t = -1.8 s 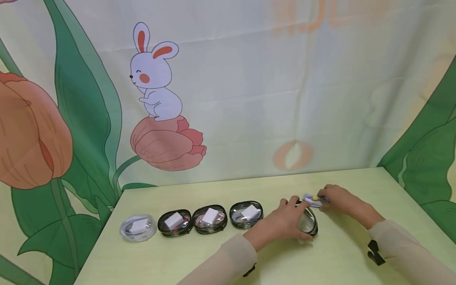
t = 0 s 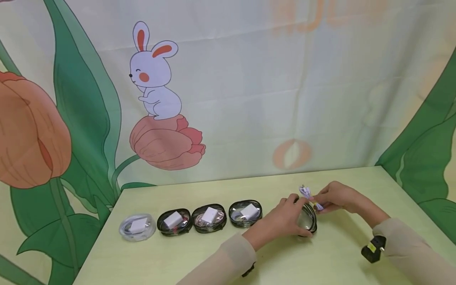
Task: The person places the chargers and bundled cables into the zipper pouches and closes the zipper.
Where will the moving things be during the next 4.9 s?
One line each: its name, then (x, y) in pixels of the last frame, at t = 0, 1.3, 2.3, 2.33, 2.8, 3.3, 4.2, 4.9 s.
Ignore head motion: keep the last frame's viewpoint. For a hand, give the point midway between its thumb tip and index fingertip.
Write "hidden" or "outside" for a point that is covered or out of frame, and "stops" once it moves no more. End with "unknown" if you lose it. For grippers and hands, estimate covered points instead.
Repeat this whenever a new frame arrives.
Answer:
bundled lavender cable: (310, 198) (304, 212) hidden hidden hidden (309, 221) stops
left hand: (296, 208) (284, 203) (287, 205) stops
right hand: (296, 195) (297, 210) (293, 210) (293, 210) (296, 211) (304, 188) (321, 187) (319, 188)

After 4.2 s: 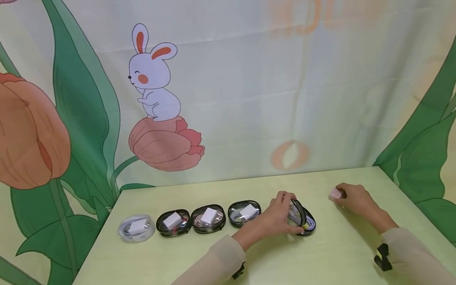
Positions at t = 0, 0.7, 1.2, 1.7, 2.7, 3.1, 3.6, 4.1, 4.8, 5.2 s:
pink wall charger: (337, 194) (336, 194) (331, 194) (322, 195) (310, 201) (307, 207) (299, 212) (299, 214) hidden hidden
left hand: (287, 205) (287, 205) (287, 205) (288, 205) (288, 205) (288, 205) (287, 206) (288, 207) (293, 211) (295, 211)
right hand: (319, 189) (318, 189) (313, 188) (305, 189) (294, 196) (292, 201) (286, 206) (291, 203) (300, 204) (298, 208)

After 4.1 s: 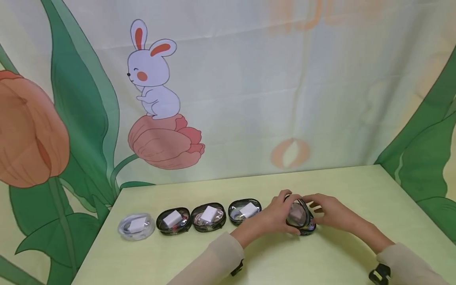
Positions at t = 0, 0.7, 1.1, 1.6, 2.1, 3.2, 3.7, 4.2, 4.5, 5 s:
left hand: (288, 206) (294, 210) (295, 209) (288, 217) (281, 218) (275, 215) (279, 214) (277, 214) (276, 215) (281, 217)

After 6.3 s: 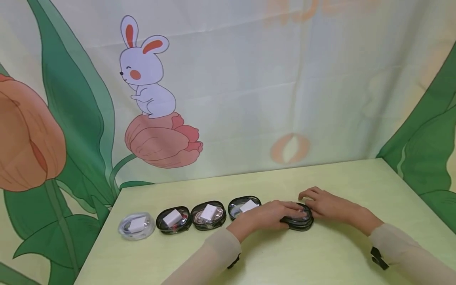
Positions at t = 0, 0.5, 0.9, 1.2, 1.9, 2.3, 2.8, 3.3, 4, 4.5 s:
clear zipper pouch with black trim: (298, 216) (298, 216) (297, 216) (297, 216) (297, 216) (294, 206) (288, 199) (286, 199) stops
left hand: (285, 212) (286, 213) (288, 211) (289, 211) (288, 213) (288, 203) (281, 198) (281, 198) (277, 195) (276, 197)
right hand: (291, 200) (293, 203) (298, 204) (301, 211) (300, 216) (295, 207) (290, 195) (289, 200) (284, 202) (286, 198)

